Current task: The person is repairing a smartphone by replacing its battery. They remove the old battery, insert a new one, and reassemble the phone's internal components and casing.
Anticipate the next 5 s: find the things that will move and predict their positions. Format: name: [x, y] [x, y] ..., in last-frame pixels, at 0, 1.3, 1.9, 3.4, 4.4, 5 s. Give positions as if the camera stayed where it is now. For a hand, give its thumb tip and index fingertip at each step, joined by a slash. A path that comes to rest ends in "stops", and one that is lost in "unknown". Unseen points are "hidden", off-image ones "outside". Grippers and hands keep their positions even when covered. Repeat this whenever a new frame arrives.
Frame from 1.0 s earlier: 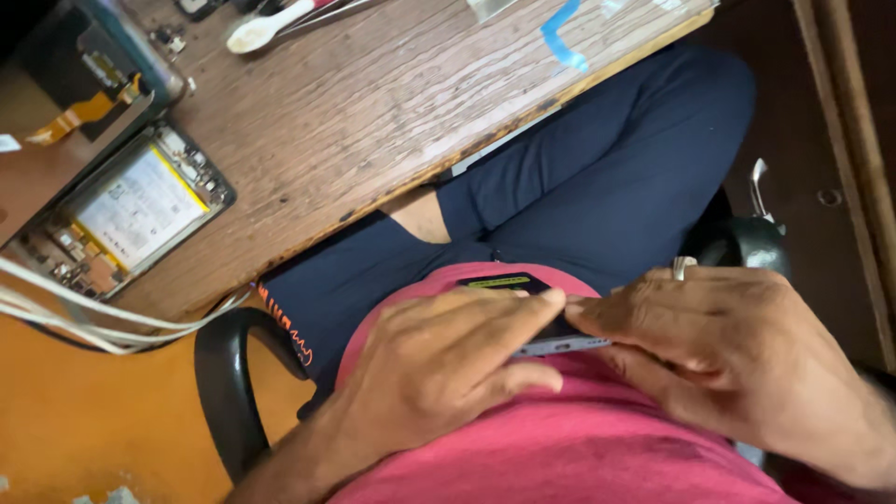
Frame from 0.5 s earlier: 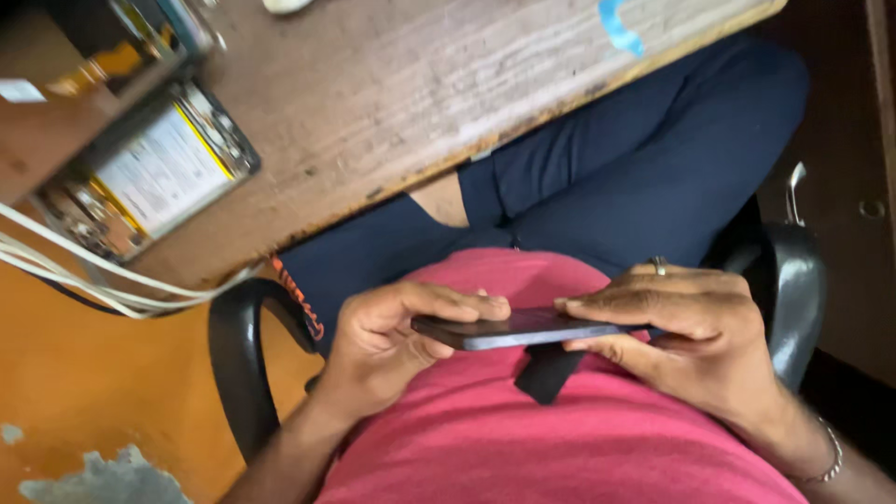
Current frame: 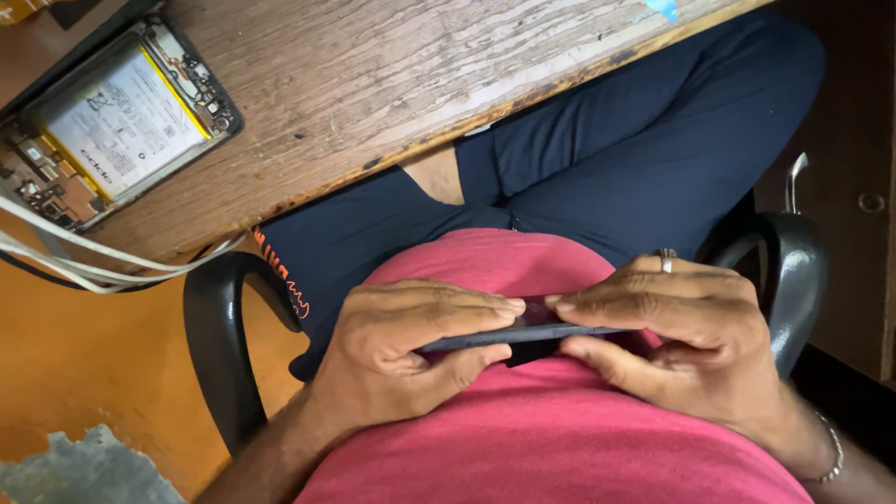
black smartphone with printed screen film: [532, 329] [534, 328] [515, 252] [546, 176] [521, 174] [526, 162]
left hand: [501, 353]/[504, 316] [510, 354]/[509, 319] [477, 256]/[478, 220] [349, 159]/[460, 46] [449, 145]/[448, 85] [442, 130]/[437, 75]
right hand: [570, 363]/[570, 311] [621, 321]/[614, 294] [616, 265]/[605, 231] [603, 209]/[612, 151] [557, 228]/[625, 105] [563, 214]/[616, 143]

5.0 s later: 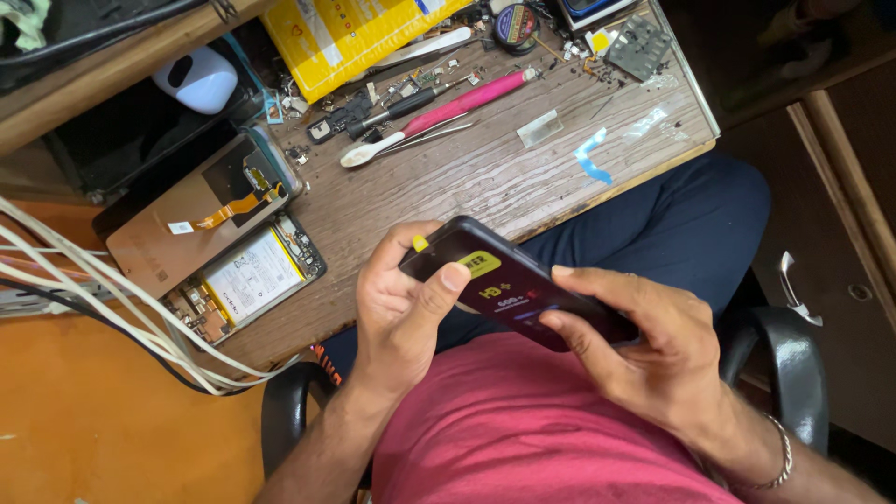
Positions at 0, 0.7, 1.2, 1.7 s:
black smartphone with printed screen film: [515, 287] [534, 241] [531, 236] [525, 234]
left hand: [456, 271]/[453, 236] [512, 198]/[513, 172] [508, 187]/[503, 155] [498, 181]/[505, 155]
right hand: [550, 321]/[572, 271] [566, 274]/[612, 176] [600, 274]/[590, 195] [584, 306]/[574, 210]

